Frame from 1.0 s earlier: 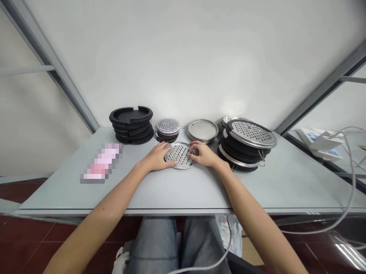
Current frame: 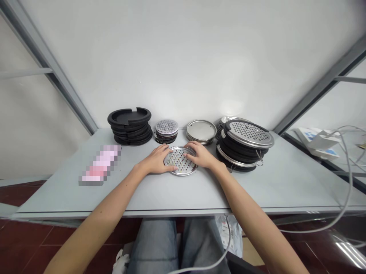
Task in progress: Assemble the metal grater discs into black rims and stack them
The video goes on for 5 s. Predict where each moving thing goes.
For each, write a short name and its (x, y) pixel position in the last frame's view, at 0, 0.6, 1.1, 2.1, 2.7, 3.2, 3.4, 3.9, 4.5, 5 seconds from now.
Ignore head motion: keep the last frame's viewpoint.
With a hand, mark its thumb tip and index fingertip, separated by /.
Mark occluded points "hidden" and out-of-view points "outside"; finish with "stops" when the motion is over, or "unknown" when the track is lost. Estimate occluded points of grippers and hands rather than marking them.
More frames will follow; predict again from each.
left hand: (177, 169)/(173, 150) (177, 163)/(174, 150) (180, 167)/(178, 152) (179, 187)/(184, 153) (179, 183)/(182, 149) (179, 182)/(180, 146) (180, 182)/(179, 145) (180, 182)/(179, 147) stops
right hand: (185, 155)/(184, 148) (183, 157)/(182, 150) (182, 158)/(180, 155) (186, 154)/(182, 154) (185, 152)/(181, 149) (183, 154)/(180, 151) stops

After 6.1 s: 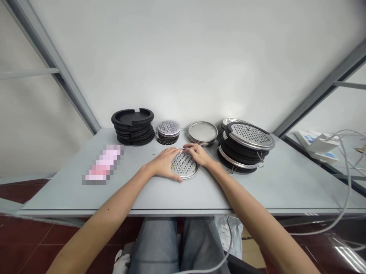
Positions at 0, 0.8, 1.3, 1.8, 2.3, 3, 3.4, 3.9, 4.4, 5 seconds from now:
perforated metal grater tray: (184, 164) (179, 155) (179, 155) (179, 155) (180, 155) (182, 158) stops
left hand: (182, 182)/(183, 149) (171, 164)/(170, 141) (175, 171)/(170, 142) (176, 170)/(174, 143) (177, 167)/(173, 145) (177, 170)/(176, 146) stops
right hand: (188, 149)/(182, 153) (191, 148)/(188, 144) (190, 148)/(188, 144) (190, 148)/(188, 146) (190, 149)/(187, 147) (191, 149)/(189, 150) stops

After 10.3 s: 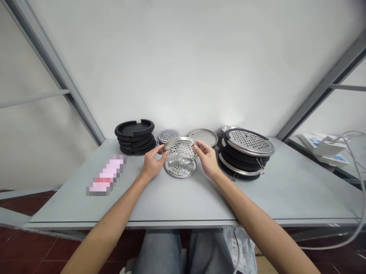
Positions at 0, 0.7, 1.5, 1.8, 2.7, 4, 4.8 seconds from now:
perforated metal grater lid: (181, 148) (181, 155) (180, 154) (179, 154) (181, 161) stops
left hand: (167, 152)/(166, 147) (178, 174)/(172, 141) (179, 172)/(169, 140) (178, 172)/(165, 138) (178, 176)/(172, 147) (180, 182)/(175, 152) (180, 180)/(176, 149)
right hand: (194, 146)/(192, 142) (193, 147)/(191, 147) (191, 150)/(191, 139) (188, 158)/(191, 140) (188, 174)/(187, 153) (183, 176)/(182, 155) (184, 176)/(182, 155)

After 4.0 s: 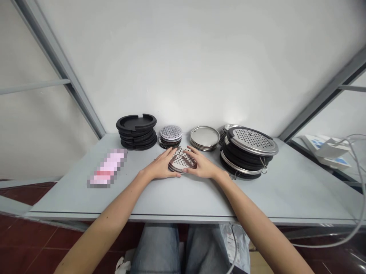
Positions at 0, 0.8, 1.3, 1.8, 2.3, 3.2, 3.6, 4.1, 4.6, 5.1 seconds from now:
perforated metal grater tray: hidden hidden hidden hidden hidden hidden (187, 155) (189, 155) (195, 151) (189, 156)
perforated metal grater lid: (182, 160) (182, 159) (182, 160) (183, 161) (183, 159) (183, 160) (183, 151) (184, 152) (186, 147) (185, 153)
left hand: (181, 178)/(176, 148) (181, 176)/(178, 146) (181, 175)/(178, 147) (182, 175)/(179, 151) (182, 174)/(180, 150) (181, 175)/(180, 155) (174, 154)/(174, 143) (175, 157)/(178, 150) (175, 155)/(174, 143) (177, 158)/(179, 150)
right hand: (184, 172)/(183, 152) (185, 172)/(184, 151) (185, 172)/(185, 150) (185, 174)/(184, 154) (185, 172)/(184, 150) (187, 175)/(185, 153) (193, 155)/(191, 148) (193, 155)/(191, 148) (195, 152)/(194, 146) (189, 157)/(188, 148)

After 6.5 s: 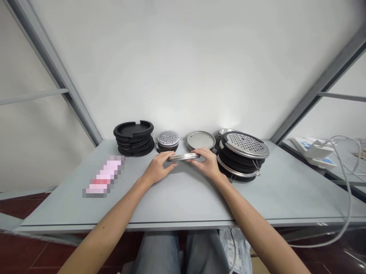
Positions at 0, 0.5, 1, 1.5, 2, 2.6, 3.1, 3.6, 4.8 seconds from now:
perforated metal grater tray: (184, 159) (182, 159) (183, 160) (182, 159) (182, 163) (180, 159) (181, 163) (181, 167) (184, 173)
left hand: (176, 164)/(176, 153) (172, 161)/(175, 154) (173, 162)/(174, 155) (173, 163)/(173, 152) (178, 167)/(181, 157) (174, 162)/(174, 154) (176, 165)/(177, 154) (177, 173)/(178, 158) (177, 169)/(176, 160)
right hand: (189, 160)/(191, 154) (189, 160)/(190, 154) (188, 160)/(190, 156) (191, 159)/(189, 154) (190, 160)/(186, 155) (193, 158)/(189, 153) (188, 164)/(187, 157) (183, 171)/(181, 163) (184, 164)/(183, 156)

